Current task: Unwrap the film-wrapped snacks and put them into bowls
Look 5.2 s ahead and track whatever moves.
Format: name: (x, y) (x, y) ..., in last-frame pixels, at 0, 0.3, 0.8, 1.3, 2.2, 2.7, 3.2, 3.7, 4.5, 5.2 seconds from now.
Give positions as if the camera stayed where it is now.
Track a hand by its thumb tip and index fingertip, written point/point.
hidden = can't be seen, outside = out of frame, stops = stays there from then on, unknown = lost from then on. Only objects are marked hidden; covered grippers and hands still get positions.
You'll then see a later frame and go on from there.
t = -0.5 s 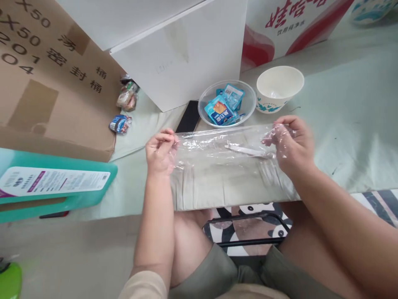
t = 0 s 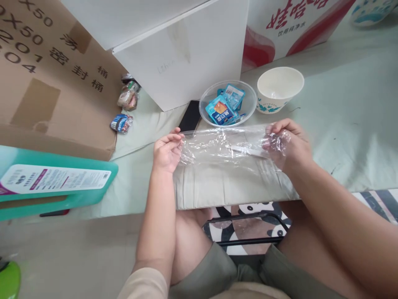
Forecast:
clear plastic film sheet: (229, 149) (223, 152) (220, 161) (218, 168) (211, 157) (214, 154) (216, 146) (212, 149) (208, 152) (211, 148)
left hand: (179, 141)/(177, 139) (183, 137)/(177, 126) (190, 150)/(183, 127) (199, 161)/(197, 141) (180, 142)/(173, 146) (186, 133)/(182, 138) (208, 147)/(203, 146) (199, 153)/(199, 144) (196, 141)/(197, 139) (199, 149)/(198, 146)
right hand: (270, 130)/(275, 132) (264, 131)/(268, 128) (278, 129)/(276, 124) (224, 160)/(223, 159) (221, 149)/(229, 155) (221, 147)/(230, 152) (226, 136)/(231, 138) (231, 147)/(227, 140) (221, 151)/(226, 148) (223, 150)/(221, 144)

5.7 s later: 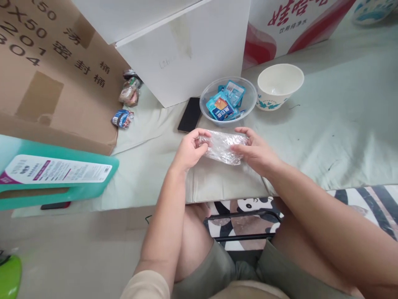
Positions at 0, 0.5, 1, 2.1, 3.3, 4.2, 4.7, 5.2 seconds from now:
clear plastic film sheet: (220, 147) (238, 140) (249, 138) (273, 87) (277, 89) stops
left hand: (210, 147)/(208, 136) (232, 133)/(220, 121) (250, 136)/(248, 126) (275, 92)/(273, 92) (201, 114)/(192, 101) unknown
right hand: (229, 145)/(234, 135) (245, 135)/(247, 136) (246, 139)/(242, 135) (259, 131)/(259, 129) (227, 146)/(225, 145) unknown

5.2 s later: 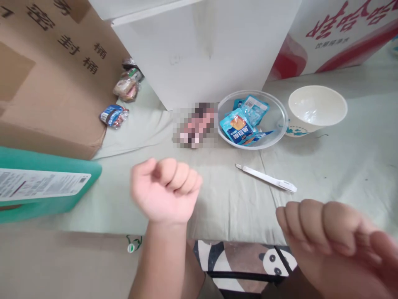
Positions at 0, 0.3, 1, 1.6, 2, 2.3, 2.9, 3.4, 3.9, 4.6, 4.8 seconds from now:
blue and brown snack packets: (114, 116) (114, 116) (114, 116) (125, 124) (224, 184) (243, 188) (215, 165) (219, 163) (222, 166) (184, 157) (208, 169)
clear plastic film wrapper: (114, 116) (114, 116) (114, 116) (125, 124) (224, 184) (243, 188) (215, 165) (219, 163) (222, 166) (184, 157) (208, 169)
white utility knife: (266, 178) (266, 178) (266, 178) (266, 178) (266, 178) (266, 178) (256, 171) (260, 175) (236, 179) (244, 177) (256, 167)
left hand: (148, 170)/(152, 199) (168, 151)/(165, 174) (128, 155)/(131, 171) (114, 158)/(119, 177) (170, 157)/(168, 175) (244, 196)/(240, 171) (214, 161)/(216, 150) (219, 162)/(223, 145) (217, 161)/(223, 148) (170, 148)/(183, 138) (201, 160)/(211, 148)
right hand: (360, 226)/(334, 251) (275, 201)/(283, 228) (124, 119)/(128, 118) (123, 138)/(114, 118) (217, 197)/(219, 170) (232, 199)/(231, 173) (262, 176)/(260, 173) (257, 181)/(252, 186) (234, 185)/(236, 196) (241, 180)/(243, 186) (252, 174)/(251, 163)

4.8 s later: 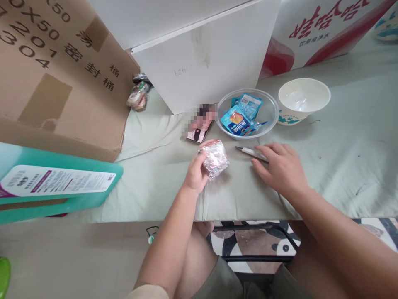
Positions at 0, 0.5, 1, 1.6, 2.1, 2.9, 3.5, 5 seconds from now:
blue and brown snack packets: (214, 159) (231, 166) (222, 161) (231, 173) (238, 164) (222, 159) (226, 161) (271, 120)
clear plastic film wrapper: (214, 159) (234, 166) (232, 178) (229, 194) (246, 152) (236, 168) (236, 180) (220, 179)
white utility knife: (255, 154) (267, 155) stops
left hand: (207, 150)/(214, 141) (224, 149)/(235, 150) (214, 150)/(222, 143) (229, 175)/(239, 161) (246, 173)/(235, 149) (223, 151)/(224, 146) (232, 171)/(224, 164) (192, 153)/(191, 157)
right hand: (252, 161)/(251, 152) (248, 169)/(244, 172) (249, 174)/(248, 173) (262, 155)/(265, 162) (242, 174)/(248, 167) (272, 153)/(277, 159) (247, 178)/(243, 180) (272, 133)/(276, 112)

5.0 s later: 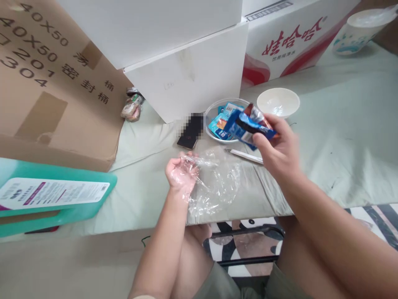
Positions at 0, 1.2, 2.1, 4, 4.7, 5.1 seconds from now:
blue and brown snack packets: (250, 125) (231, 119) stops
clear plastic film wrapper: (208, 181) (236, 179) (241, 176) (237, 167) (232, 194) (227, 198)
left hand: (182, 158)/(181, 162) (191, 157)/(190, 153) (200, 157)/(195, 151) (176, 146)/(180, 155) (207, 173)/(207, 159) (207, 161)/(206, 151)
right hand: (248, 137)/(250, 119) (273, 152)/(274, 155) (273, 145)/(273, 146) (285, 148)/(296, 149) (270, 150)/(273, 147) (226, 193)/(229, 189)

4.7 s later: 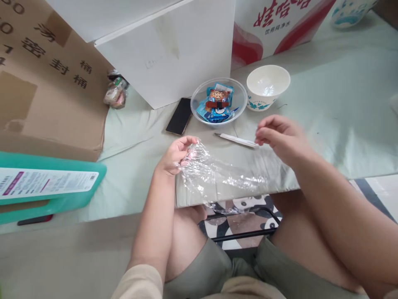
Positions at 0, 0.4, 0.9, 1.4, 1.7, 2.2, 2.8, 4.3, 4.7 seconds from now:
clear plastic film wrapper: (219, 177) (213, 180) (217, 156) (221, 160) (218, 161) (221, 170) (223, 162) stops
left hand: (194, 158)/(194, 144) (193, 146)/(193, 136) (214, 146)/(213, 146) (205, 143)/(205, 142) (197, 136)/(199, 139) (199, 139)/(195, 142) (183, 130)/(180, 134) (191, 140)/(191, 137) (193, 144)/(187, 139)
right hand: (255, 132)/(258, 129) (212, 176)/(215, 172) (221, 144)/(229, 145) (228, 143)/(225, 143) (223, 157)/(220, 159) (225, 163)/(218, 164) (230, 152)/(225, 153) stops

